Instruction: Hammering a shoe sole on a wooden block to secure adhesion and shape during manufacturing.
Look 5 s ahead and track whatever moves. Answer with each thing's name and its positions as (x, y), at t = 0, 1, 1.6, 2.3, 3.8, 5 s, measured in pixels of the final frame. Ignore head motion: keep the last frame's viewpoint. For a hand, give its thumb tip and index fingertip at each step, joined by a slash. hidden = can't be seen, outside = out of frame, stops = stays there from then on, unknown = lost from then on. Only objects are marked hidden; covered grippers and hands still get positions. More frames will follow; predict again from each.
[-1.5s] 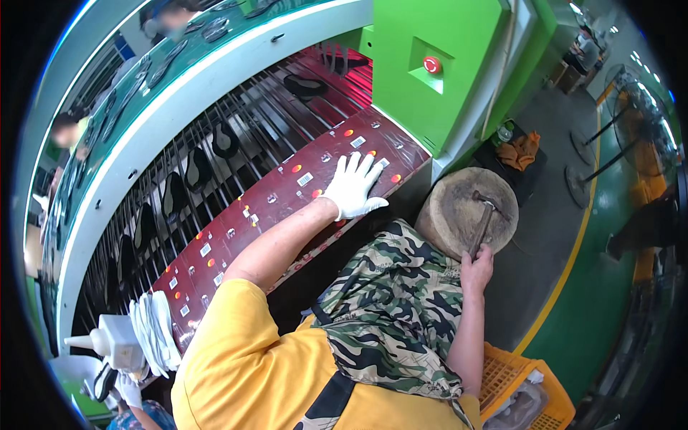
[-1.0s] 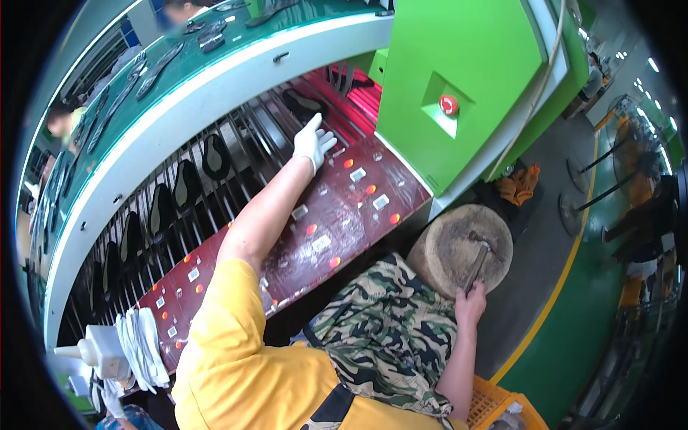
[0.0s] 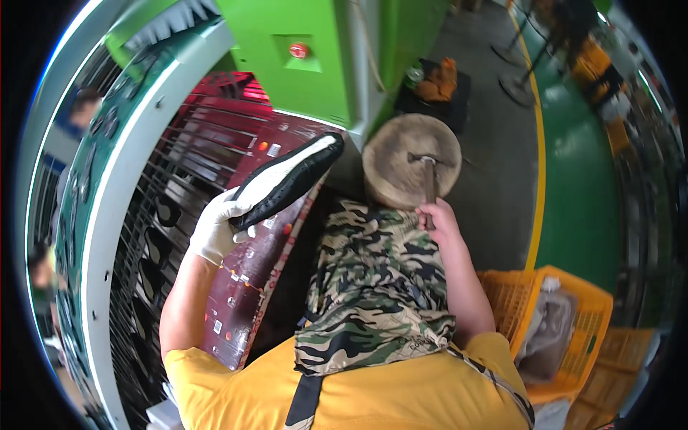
hammer with wooden handle: (430, 181) (488, 119) (461, 101) (441, 204) (424, 202) (425, 202)
black shoe with white insole: (286, 178) (399, 146) (406, 146) (401, 149) (391, 246) (388, 245)
left hand: (246, 206)/(262, 193) (406, 142)/(404, 118) (420, 142)/(418, 125) (408, 158)/(403, 135) (393, 243)/(400, 237) (389, 242)/(396, 234)
right hand: (422, 204)/(424, 201) (482, 178)/(489, 151) (471, 166)/(478, 121) (439, 235)/(444, 223) (436, 234)/(444, 225) (431, 237)/(441, 229)

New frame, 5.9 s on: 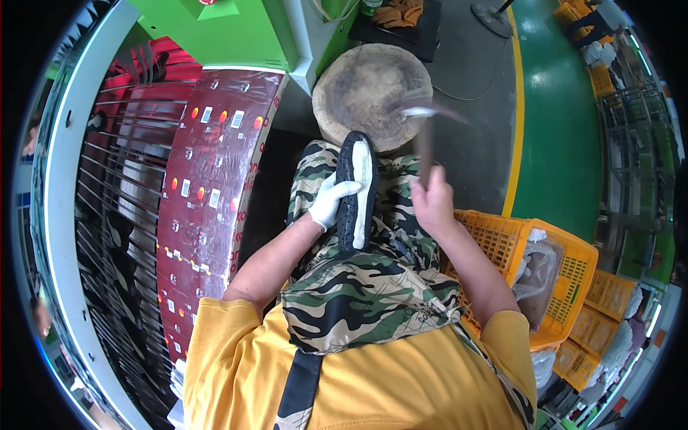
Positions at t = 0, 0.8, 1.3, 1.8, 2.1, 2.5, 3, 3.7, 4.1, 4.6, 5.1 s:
hammer with wooden handle: (426, 145) (391, 136) (413, 137) (415, 103) (408, 118) (414, 122) (440, 113) (405, 136) (419, 117) (413, 120) (419, 121)
black shoe with white insole: (356, 191) (330, 116) (352, 135) (357, 157) (360, 159) (359, 156) (359, 148) (363, 141) (353, 139) (309, 189) (136, 203)
left hand: (358, 188)/(364, 177) (325, 144)/(318, 113) (323, 131)/(359, 137) (334, 166)/(362, 162) (338, 167)/(365, 162) (338, 166)/(362, 161) (338, 156)/(365, 153) (342, 145)/(369, 143) (334, 145)/(361, 144) (297, 196)/(323, 185) (131, 216)/(141, 190)
right hand: (411, 186)/(422, 177) (400, 178)/(412, 169) (421, 176)/(428, 174) (426, 142)/(441, 134) (429, 147)/(443, 143) (421, 162)/(435, 153) (420, 153)/(433, 143) (413, 174)/(423, 164) (413, 158)/(426, 153) (414, 153)/(422, 147) (417, 151)/(424, 147)

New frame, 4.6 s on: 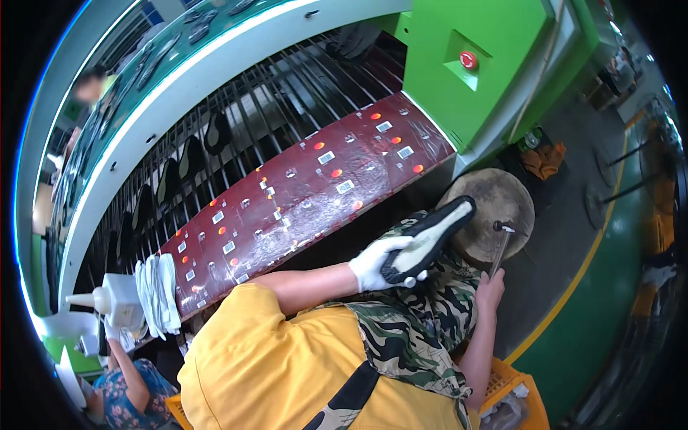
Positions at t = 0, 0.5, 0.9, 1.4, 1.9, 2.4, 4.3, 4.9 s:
hammer with wooden handle: (501, 249) (504, 253) (505, 255) (501, 263) (499, 263) (500, 257) (560, 228) (555, 222)
black shoe with white insole: (429, 239) (282, 124) (268, 106) (263, 118) stops
black shoe with white insole: hidden hidden hidden hidden (345, 57) (343, 96) (507, 212) (508, 213)
left hand: (411, 236)/(429, 245) (271, 127)/(295, 121) (264, 116)/(290, 122) (345, 63)/(351, 75) (336, 59)/(342, 58) (330, 106)/(337, 109) (517, 213)/(525, 194) (526, 220)/(530, 200)
right hand: (484, 273)/(492, 273) (486, 274)/(493, 274) (486, 276)/(493, 276) (481, 280)/(487, 280) (476, 282)/(483, 282) (478, 274)/(484, 275) (551, 267)/(560, 260) (543, 273)/(561, 254)

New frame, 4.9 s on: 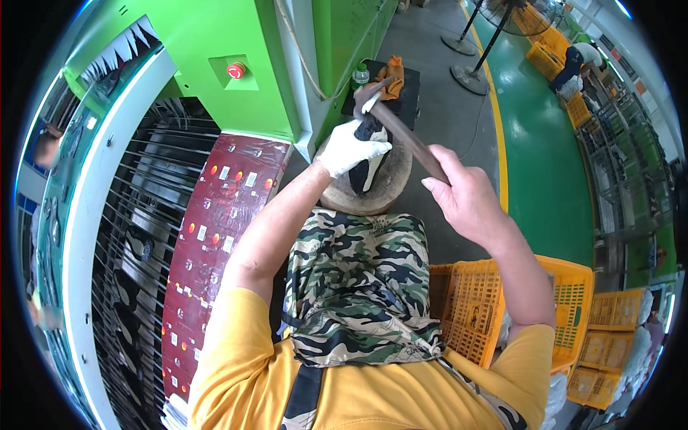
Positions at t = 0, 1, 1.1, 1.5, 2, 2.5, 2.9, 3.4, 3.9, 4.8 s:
hammer with wooden handle: (403, 133) (421, 121) (426, 132) (408, 177) (426, 145) (483, 116) (460, 113) (465, 146) (391, 205) (421, 140)
black shoe with white insole: (368, 156) (369, 145) (366, 152) (357, 243) (356, 247) (358, 247) (357, 247) (361, 246) (361, 247) (356, 244)
left hand: (387, 149)/(380, 129) (372, 162)/(370, 126) (368, 164)/(368, 137) (355, 234)/(363, 229) (354, 241)/(362, 236) (356, 241)/(363, 236) (356, 240)/(365, 235) (358, 238)/(367, 233) (358, 238)/(367, 233) (353, 238)/(362, 232)
right hand: (428, 183)/(433, 153) (420, 165)/(422, 147) (416, 175)/(420, 159) (412, 206)/(413, 198) (420, 194)/(425, 187) (447, 161)/(452, 157) (428, 163)/(434, 150) (433, 182)/(439, 171) (416, 217)/(421, 206) (414, 195)/(419, 189)

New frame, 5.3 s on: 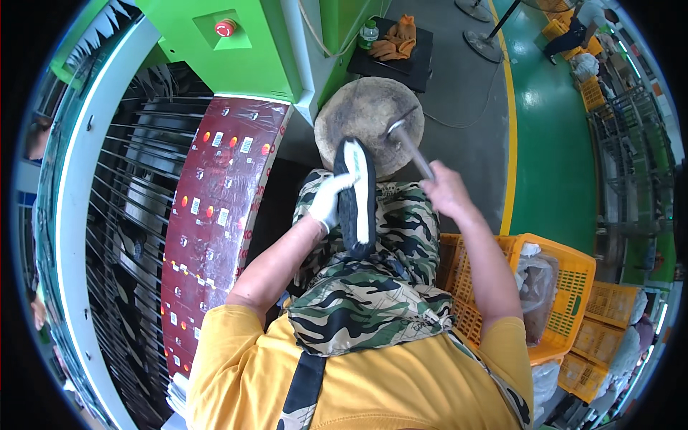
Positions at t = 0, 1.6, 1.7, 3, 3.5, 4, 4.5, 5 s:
hammer with wooden handle: (413, 150) (431, 118) (412, 133) (415, 141) (435, 121) (438, 149) (410, 154) (445, 99)
black shoe with white insole: (356, 197) (366, 176) (366, 177) (364, 168) (363, 165) (366, 162) (367, 160) (361, 157)
left hand: (353, 177)/(361, 173) (341, 184)/(360, 184) (344, 185)/(362, 185) (339, 176)/(359, 176) (334, 172)/(351, 172) stops
right hand: (421, 182)/(428, 177) (429, 161)/(441, 156) (426, 166)/(437, 163) (422, 169)/(434, 166) (432, 163)/(446, 162) (428, 182)/(438, 180) (422, 191)/(432, 187) (437, 144)/(447, 135)

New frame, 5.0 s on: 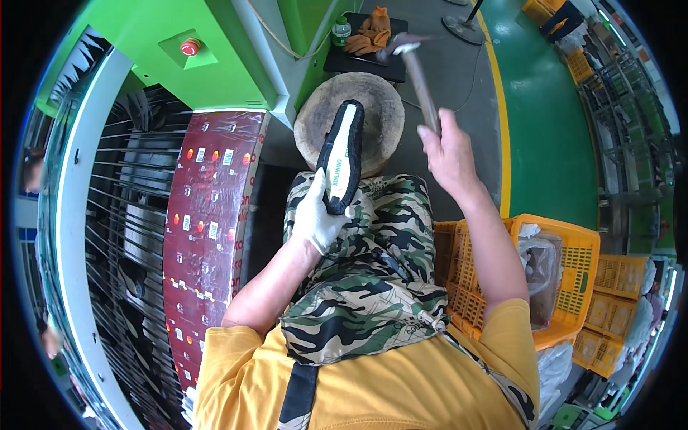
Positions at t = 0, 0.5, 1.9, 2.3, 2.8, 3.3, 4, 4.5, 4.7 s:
hammer with wooden handle: (420, 86) (375, 109) (408, 134) (411, 137) (409, 138) (410, 140) (379, 130) stops
black shoe with white insole: (342, 156) (342, 153) (139, 202) (137, 209) (133, 216) stops
left hand: (318, 170)/(334, 167) (326, 167)/(341, 164) (142, 213)/(158, 192) (140, 219)/(151, 203) (132, 242)/(149, 218) (162, 222)/(171, 211) (261, 169)/(268, 174) (297, 177)/(296, 174) (304, 175)/(302, 175)
right hand: (417, 133)/(427, 123) (395, 138)/(401, 127) (406, 159)/(410, 161) (407, 162)/(410, 162) (405, 161)/(407, 161) (404, 160)/(408, 160) (345, 152)/(345, 147) (300, 209)/(302, 214) (308, 208)/(313, 210)

